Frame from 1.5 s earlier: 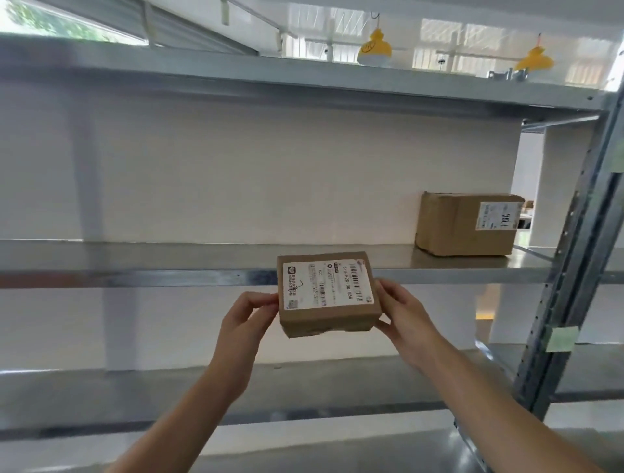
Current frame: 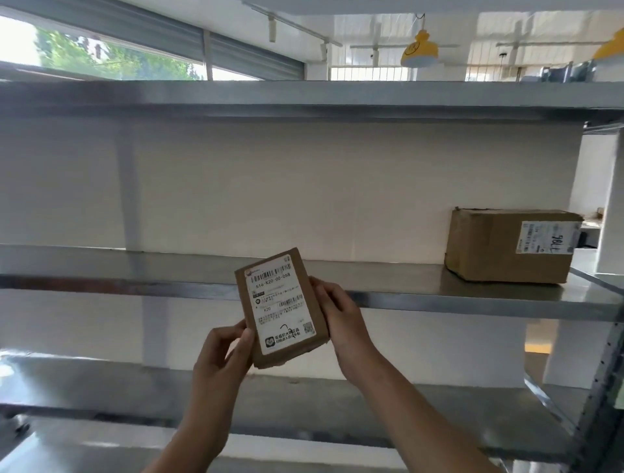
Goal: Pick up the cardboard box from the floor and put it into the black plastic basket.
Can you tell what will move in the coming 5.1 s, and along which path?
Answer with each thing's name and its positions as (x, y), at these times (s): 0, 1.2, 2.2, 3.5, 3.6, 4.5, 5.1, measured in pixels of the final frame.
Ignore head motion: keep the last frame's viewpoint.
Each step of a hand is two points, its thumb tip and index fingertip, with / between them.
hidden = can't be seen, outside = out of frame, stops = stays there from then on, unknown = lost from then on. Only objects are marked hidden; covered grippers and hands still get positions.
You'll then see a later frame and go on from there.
small flat cardboard box with white label: (282, 307) outside outside outside stops
left hand: (249, 336)/(251, 339) outside outside outside outside outside outside
right hand: (317, 286)/(306, 282) outside outside outside outside outside outside

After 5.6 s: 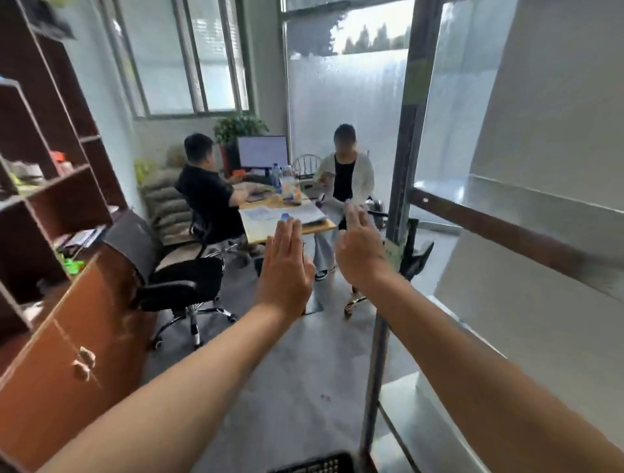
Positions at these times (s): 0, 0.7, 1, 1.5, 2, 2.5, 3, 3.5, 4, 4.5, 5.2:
left hand: (304, 255)/(293, 218) (465, 275)/(464, 210) outside unknown
right hand: (343, 235)/(349, 203) (513, 291)/(588, 242) unknown

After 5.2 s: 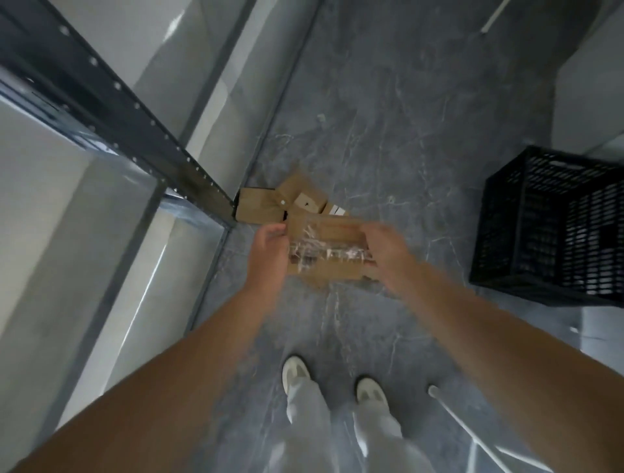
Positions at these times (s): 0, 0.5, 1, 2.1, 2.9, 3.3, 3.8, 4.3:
taped cardboard box with red print: (329, 250) outside hidden hidden hidden hidden outside outside

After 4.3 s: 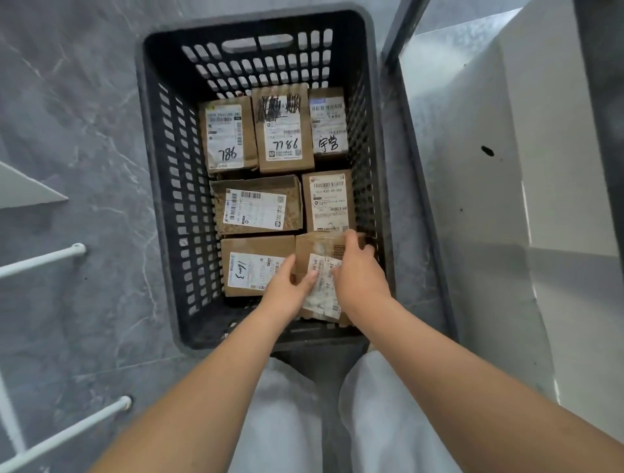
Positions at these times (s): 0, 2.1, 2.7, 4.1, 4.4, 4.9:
taped cardboard box with red print: (327, 276) (201, 114) hidden hidden hidden hidden
left hand: (318, 269)/(307, 258) (217, 154)/(210, 142) unknown
right hand: (341, 273)/(347, 228) (218, 134)/(253, 100) unknown

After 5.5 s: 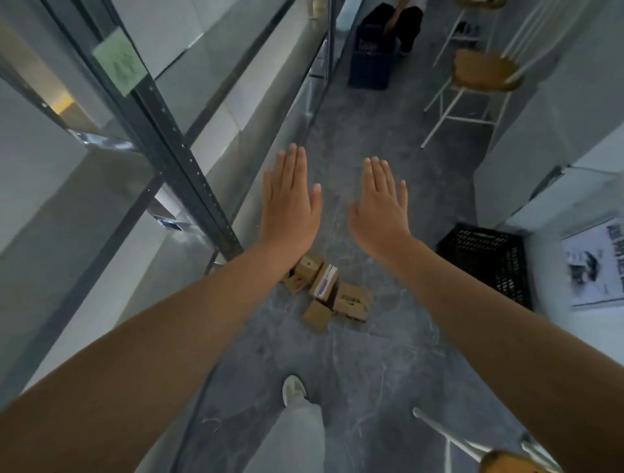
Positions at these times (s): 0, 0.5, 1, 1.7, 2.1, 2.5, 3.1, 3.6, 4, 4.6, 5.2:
small cube-shaped cardboard box: (317, 315) (317, 315) (320, 315) (312, 326) (281, 257) (262, 211) outside hidden hidden hidden outside
left hand: (315, 182)/(296, 146) (281, 274)/(271, 262) (310, 313)/(309, 314) (297, 324)/(299, 321) (262, 257)/(266, 259) (236, 219)/(247, 230) outside unknown
right hand: (354, 197)/(374, 156) (327, 281)/(337, 263) (322, 324)/(329, 323) (321, 330)/(321, 326) (303, 242)/(293, 251) (288, 181)/(284, 198) (122, 281)/(69, 282) unknown

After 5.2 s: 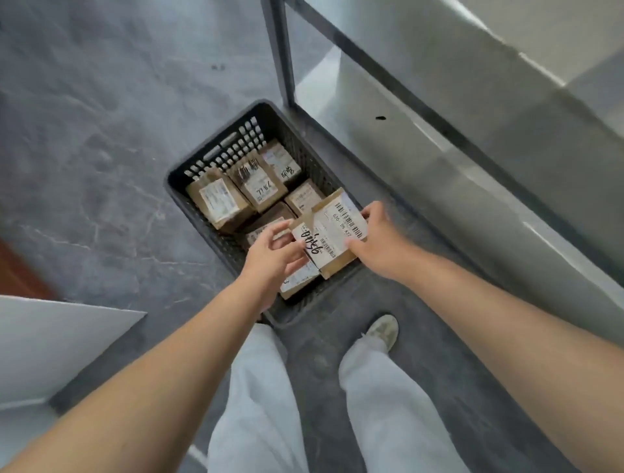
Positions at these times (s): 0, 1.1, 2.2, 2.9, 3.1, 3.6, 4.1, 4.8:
left hand: (304, 243)/(293, 224) (312, 249)/(309, 245) unknown
right hand: (348, 237)/(361, 217) (327, 257)/(338, 230) unknown

